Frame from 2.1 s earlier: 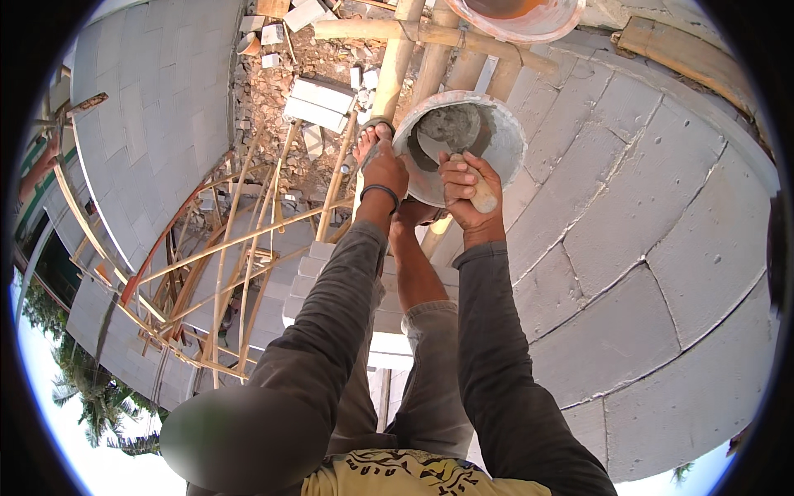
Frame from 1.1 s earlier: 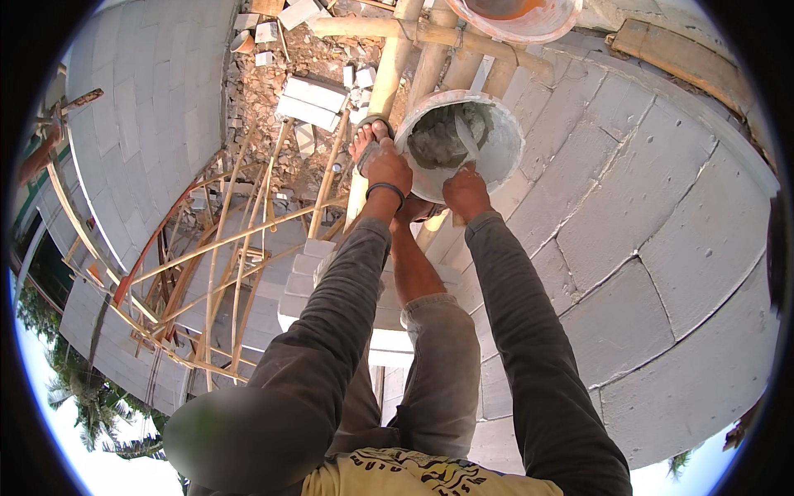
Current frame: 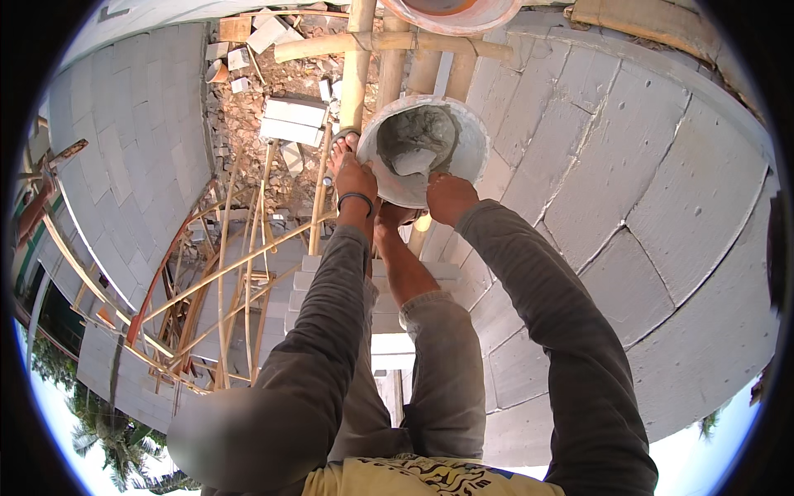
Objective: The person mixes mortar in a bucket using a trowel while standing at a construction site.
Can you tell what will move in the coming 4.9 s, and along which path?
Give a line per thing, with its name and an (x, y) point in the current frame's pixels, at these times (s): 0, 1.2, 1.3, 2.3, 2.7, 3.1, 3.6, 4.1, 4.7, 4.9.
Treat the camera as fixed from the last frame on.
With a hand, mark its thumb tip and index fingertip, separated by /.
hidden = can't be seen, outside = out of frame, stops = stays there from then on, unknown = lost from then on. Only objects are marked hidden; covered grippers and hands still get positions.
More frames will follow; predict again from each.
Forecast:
white mortar bucket: (423, 150) (443, 146) (444, 148) (437, 149) stops
wooden-handled trowel: (428, 172) (465, 156) (463, 161) (423, 175) (462, 146) (439, 179) (457, 151) (452, 155) (462, 135) (443, 141)
left hand: (365, 162)/(348, 151) (388, 165)/(373, 160) (390, 165)/(374, 160) (383, 161)/(366, 153) (384, 166)/(364, 152) (383, 163)/(366, 153) (381, 164)/(367, 157) (383, 165)/(361, 140) (386, 165)/(371, 144) (386, 166)/(375, 156)
right hand: (434, 200)/(438, 194) (449, 189)/(452, 190) (445, 194)/(449, 196) (425, 203)/(432, 198) (468, 179)/(471, 173) (425, 179)/(424, 185) (446, 167)/(446, 167) (428, 165)/(428, 169) (467, 120)/(453, 123) (428, 155)/(432, 154)

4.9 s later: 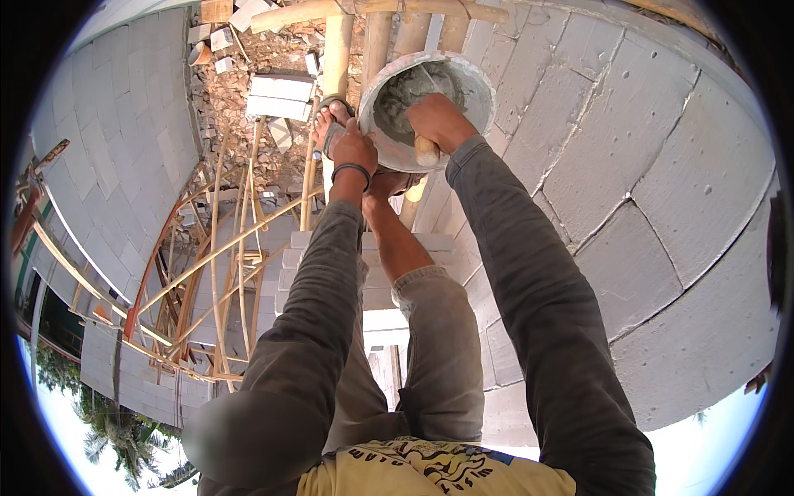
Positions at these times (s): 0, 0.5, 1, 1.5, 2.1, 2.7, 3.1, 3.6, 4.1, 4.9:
wooden-handled trowel: (434, 104) (468, 106) (479, 101) (495, 129) (402, 140) (448, 117) (449, 116) (448, 129) (418, 152) (410, 134)
left hand: (372, 134)/(361, 123) (372, 126)/(352, 114) (376, 126)/(365, 117) (381, 121)/(368, 112) (372, 132)/(358, 118) (370, 126)/(357, 117) (369, 126)/(357, 118) (380, 122)/(367, 113) (359, 127)/(346, 118) (364, 125)/(348, 113)
right hand: (418, 120)/(422, 119) (469, 141)/(470, 133) (498, 137)/(505, 139) (492, 158)/(497, 157) (404, 134)/(399, 149) (421, 148)/(424, 139) (430, 151)/(432, 151) (435, 163)/(436, 159) (412, 174)/(414, 171) (406, 134)/(397, 141)

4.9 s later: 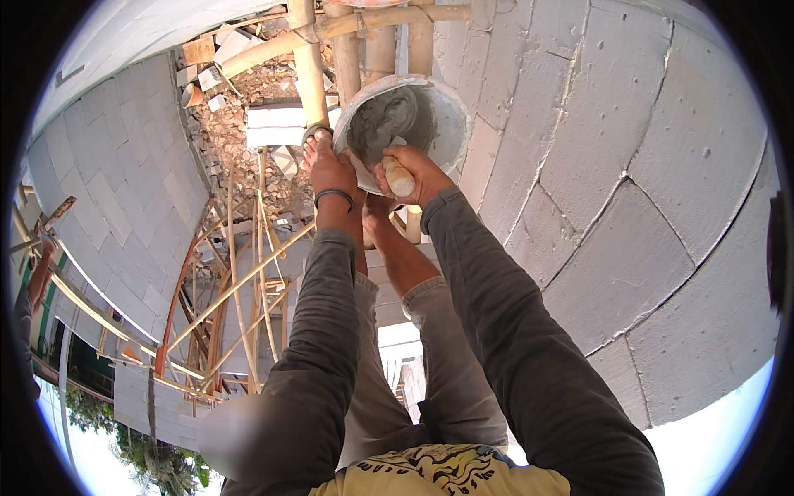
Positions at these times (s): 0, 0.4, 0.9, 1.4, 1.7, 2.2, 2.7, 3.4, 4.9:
wooden-handled trowel: (393, 151) (427, 157) (434, 133) (414, 159) (417, 150) (415, 138) (404, 150) (425, 134) (436, 140)
right hand: (389, 152)/(382, 160) (422, 179)/(425, 174) (402, 182)/(405, 177) (409, 185)/(412, 183) (396, 175)/(400, 174) (408, 176)/(412, 176) (401, 176)/(407, 177) (404, 176)/(411, 175) (416, 172)/(421, 171)

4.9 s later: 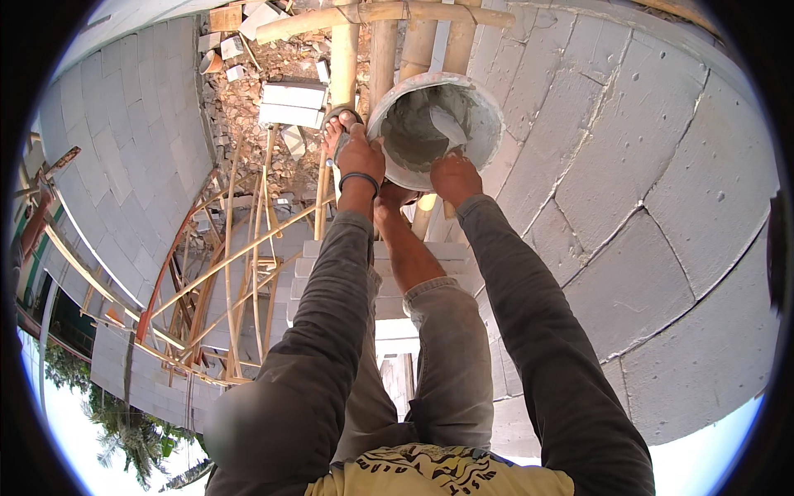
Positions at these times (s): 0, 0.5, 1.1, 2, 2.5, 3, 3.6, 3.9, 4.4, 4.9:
wooden-handled trowel: (455, 141) (432, 171) (446, 131) (420, 133) (464, 135) (438, 122) (437, 161) (428, 159) (465, 136) (435, 127)
left hand: (381, 141)/(361, 120) (378, 141)/(360, 124) (370, 143)/(356, 128) (368, 141)/(353, 132) (375, 143)/(358, 132) (379, 139)/(367, 121) (365, 137)/(354, 128) (368, 138)/(356, 128) stops
right hand: (431, 169)/(436, 169) (426, 194)/(431, 188) (418, 169)/(419, 166) (415, 140)/(407, 143) (438, 170)/(442, 166) (412, 128)/(410, 130) (429, 191)/(429, 188) (421, 184)/(426, 178) (455, 157)/(458, 156) (428, 147)/(429, 148)

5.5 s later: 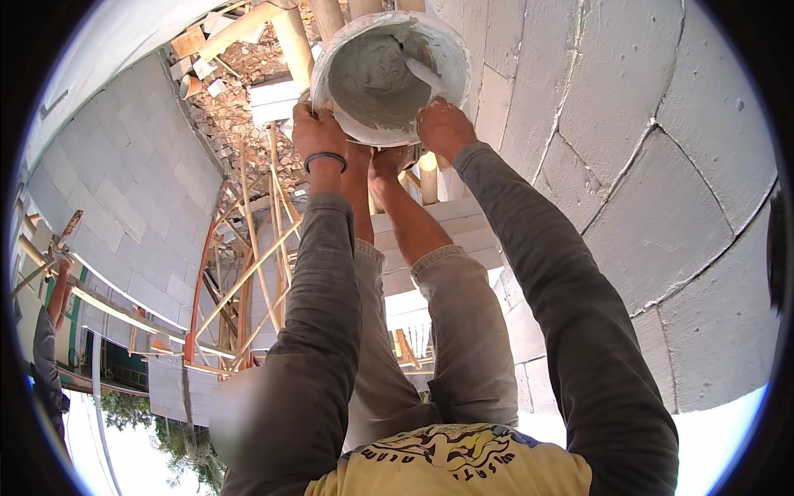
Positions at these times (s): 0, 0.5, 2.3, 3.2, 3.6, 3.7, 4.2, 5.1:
white mortar bucket: (391, 78) (376, 82) (369, 81) (377, 83) (390, 79) (380, 83) (371, 83) (379, 79)
wooden-handled trowel: (434, 86) (353, 126) (353, 126) (408, 104) (410, 113) (406, 111) (386, 120) (412, 81)
left hand: (329, 102)/(316, 110) (312, 107)/(305, 113) (309, 108)/(301, 113) (317, 112)/(305, 113) (326, 110)/(310, 107) (322, 108)/(305, 105) (315, 105)/(303, 110) (320, 101)/(309, 106)
right hand: (422, 116)/(425, 120) (433, 178)/(429, 159) (459, 161)/(453, 129) (403, 154)/(418, 124) (397, 137)/(402, 137) (406, 111)/(402, 120) (399, 160)/(406, 142) (407, 127)/(413, 105)

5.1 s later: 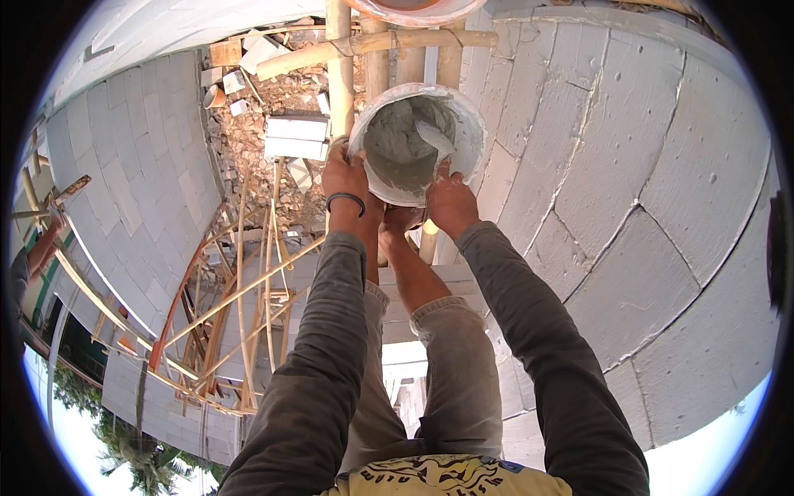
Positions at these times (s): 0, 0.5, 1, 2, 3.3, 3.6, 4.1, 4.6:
wooden-handled trowel: (443, 151) (441, 154) (411, 152) (436, 156) (465, 133) (428, 180) (463, 163) (468, 140)
right hand: (432, 192)/(440, 172) (442, 184)/(443, 175) (413, 197)/(423, 167) (426, 197)/(440, 173) (460, 155)/(473, 154) (433, 197)/(443, 193) (458, 184)/(469, 182) (468, 166)/(478, 162)

